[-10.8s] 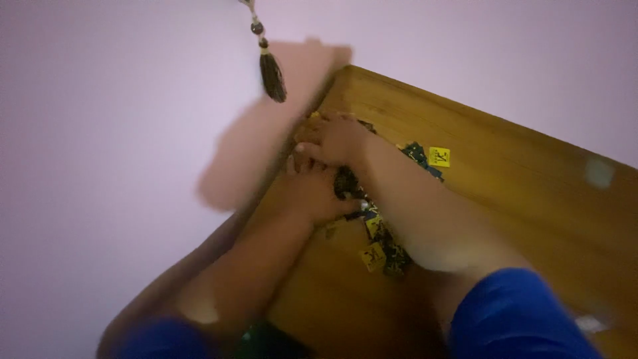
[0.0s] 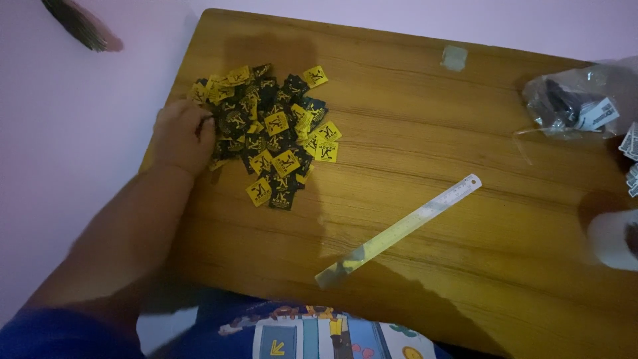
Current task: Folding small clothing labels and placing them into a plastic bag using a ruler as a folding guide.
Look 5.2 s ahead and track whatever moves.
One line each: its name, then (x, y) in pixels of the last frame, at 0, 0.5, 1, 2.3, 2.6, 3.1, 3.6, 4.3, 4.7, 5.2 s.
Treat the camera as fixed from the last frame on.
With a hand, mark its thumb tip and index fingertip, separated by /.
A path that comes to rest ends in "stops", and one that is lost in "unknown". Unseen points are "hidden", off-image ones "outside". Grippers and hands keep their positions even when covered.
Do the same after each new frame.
steel ruler: (399, 230) (399, 230) (399, 230) (399, 230) (399, 230) (418, 237) (410, 245) (403, 239) (405, 241) (409, 241)
small black and yellow label: hidden hidden hidden (354, 210) (361, 205) (396, 202) (353, 244) (343, 233) (332, 220) (333, 217)
small black and yellow label: hidden hidden (358, 191) (355, 196) (318, 184) hidden hidden hidden hidden hidden
left hand: (210, 115)/(209, 117) (199, 115)/(195, 140) (340, 193)/(337, 154) (341, 222)/(352, 195) (336, 218)/(316, 181) (311, 222)/(290, 181) (326, 286)/(336, 248) (325, 278)/(330, 242) (322, 268)/(322, 234) (323, 268)/(323, 229)

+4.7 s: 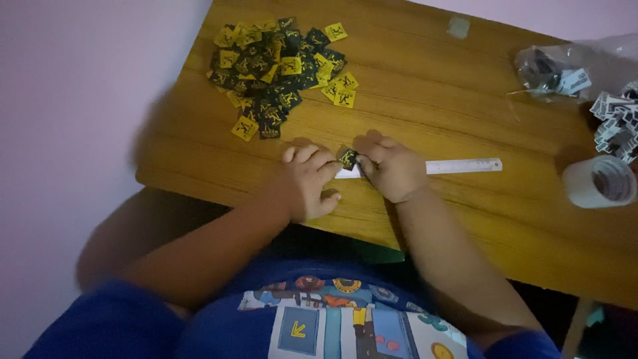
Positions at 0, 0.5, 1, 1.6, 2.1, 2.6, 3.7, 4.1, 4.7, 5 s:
steel ruler: (415, 168) (418, 170) (423, 191) stops
left hand: (337, 196)/(339, 166) (338, 196)/(338, 165) (338, 193)/(339, 167) (337, 185)/(339, 165) (337, 184)/(338, 165) (336, 186)/(336, 162) (341, 191)/(345, 175) (342, 192)/(347, 176) (337, 191)/(348, 176) (336, 192)/(345, 178)
right hand: (356, 161)/(357, 154) (357, 168)/(356, 159) (352, 175)/(362, 167) (357, 180)/(357, 170) (356, 180)/(359, 167) (357, 180)/(359, 172) (399, 163)/(381, 160) (383, 176)/(378, 171) (362, 174)/(371, 163) (364, 164)/(359, 153)

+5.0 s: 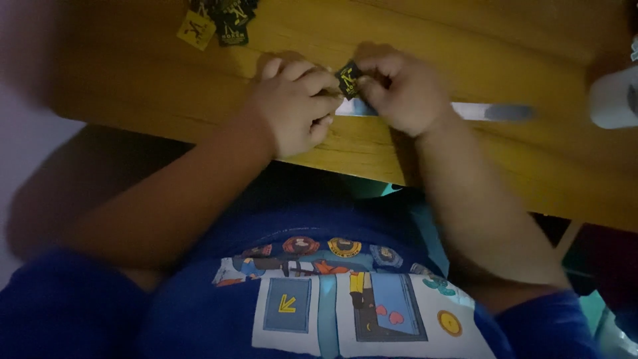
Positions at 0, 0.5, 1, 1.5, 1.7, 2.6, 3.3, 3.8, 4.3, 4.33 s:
right hand: (363, 86)/(355, 71) (356, 93)/(351, 78) (351, 105)/(352, 98) (365, 97)/(357, 92) (366, 96)/(358, 90) (347, 109)/(346, 96) (363, 112)/(348, 97) (367, 108)/(353, 97) stops

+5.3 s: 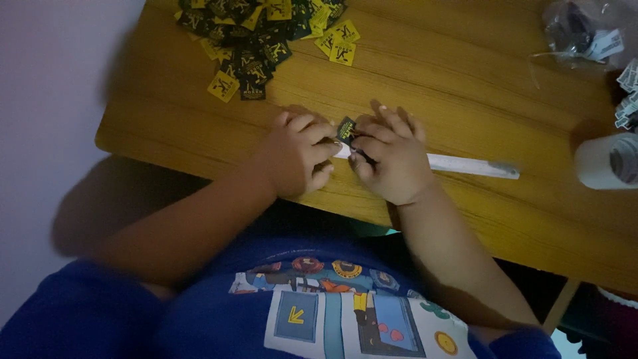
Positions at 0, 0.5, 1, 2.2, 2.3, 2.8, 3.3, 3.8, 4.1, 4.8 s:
small black and yellow label: (347, 130) (349, 130) (352, 134) (377, 79) (383, 73) (390, 70) (395, 68) (389, 65) (390, 67) (390, 58)
left hand: (331, 166)/(335, 150) (332, 165)/(335, 139) (332, 166)/(339, 143) (373, 71)/(373, 69) (379, 68)/(379, 71) (389, 69)/(391, 66) (384, 65)/(380, 68) (393, 59)/(392, 49) (402, 48)/(391, 61) (394, 53)/(395, 43)
right hand: (351, 151)/(353, 142) (358, 148)/(356, 141) (360, 136)/(365, 119) (378, 83)/(378, 69) (383, 78)/(383, 65) (394, 72)/(392, 65) (402, 67)/(401, 64) (390, 76)/(391, 65) (389, 69)/(393, 60) (396, 73)/(399, 63)

